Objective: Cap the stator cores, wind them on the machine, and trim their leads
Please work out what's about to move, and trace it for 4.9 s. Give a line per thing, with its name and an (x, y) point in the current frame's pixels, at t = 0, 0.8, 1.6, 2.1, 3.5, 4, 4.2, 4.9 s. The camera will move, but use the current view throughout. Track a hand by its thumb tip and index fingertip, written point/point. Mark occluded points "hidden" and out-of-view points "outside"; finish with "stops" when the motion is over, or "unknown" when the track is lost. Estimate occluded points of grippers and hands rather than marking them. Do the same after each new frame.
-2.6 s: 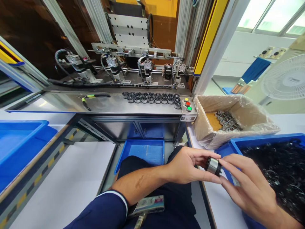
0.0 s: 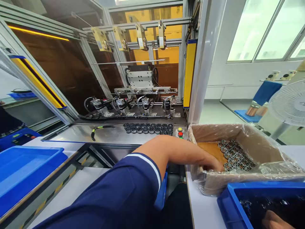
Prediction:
silver stator core: hidden (173, 200) outside outside (181, 219) (179, 223) outside outside
black plastic end cap: hidden hidden outside outside (176, 218) (174, 218) outside outside

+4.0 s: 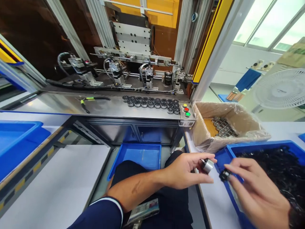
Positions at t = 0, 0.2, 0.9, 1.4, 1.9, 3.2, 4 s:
silver stator core: (208, 166) (213, 175) (209, 173) (207, 173) (208, 173) (209, 180) (214, 167)
black plastic end cap: (203, 164) (207, 172) (204, 171) (202, 170) (203, 170) hidden hidden
black plastic end cap: (225, 175) (218, 178) (214, 176) (212, 176) (213, 176) hidden hidden
left hand: (217, 187)/(218, 158) (224, 206)/(223, 166) (215, 207)/(215, 166) (213, 206)/(213, 167) (216, 201)/(214, 168) (214, 197)/(223, 171) (214, 172)/(215, 154)
right hand: (232, 172)/(226, 165) (223, 177)/(221, 175) (219, 180)/(215, 173) (216, 181)/(214, 173) (217, 182)/(214, 174) (215, 180)/(213, 162) (224, 168)/(218, 157)

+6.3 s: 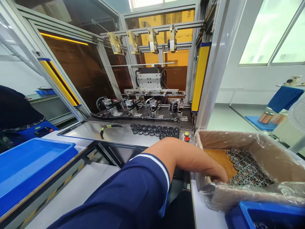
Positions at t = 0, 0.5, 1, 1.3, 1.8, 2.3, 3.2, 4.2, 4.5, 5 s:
silver stator core: hidden hidden (183, 202) (168, 226) outside outside outside outside outside outside

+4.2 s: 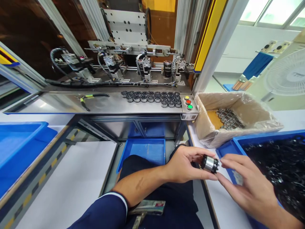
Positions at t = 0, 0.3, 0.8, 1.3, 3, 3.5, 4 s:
left hand: (219, 194)/(218, 158) (219, 196)/(218, 159) (217, 197)/(218, 159) (217, 199)/(218, 161) (228, 116)/(226, 111) unknown

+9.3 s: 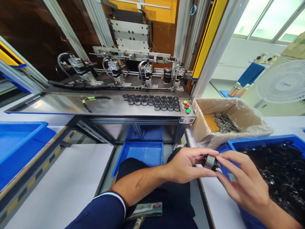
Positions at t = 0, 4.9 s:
green and black cutting pliers: (89, 100) (94, 84)
left hand: (218, 181)/(221, 155) (86, 97)/(87, 99)
right hand: (218, 168)/(218, 157) (47, 44)/(62, 65)

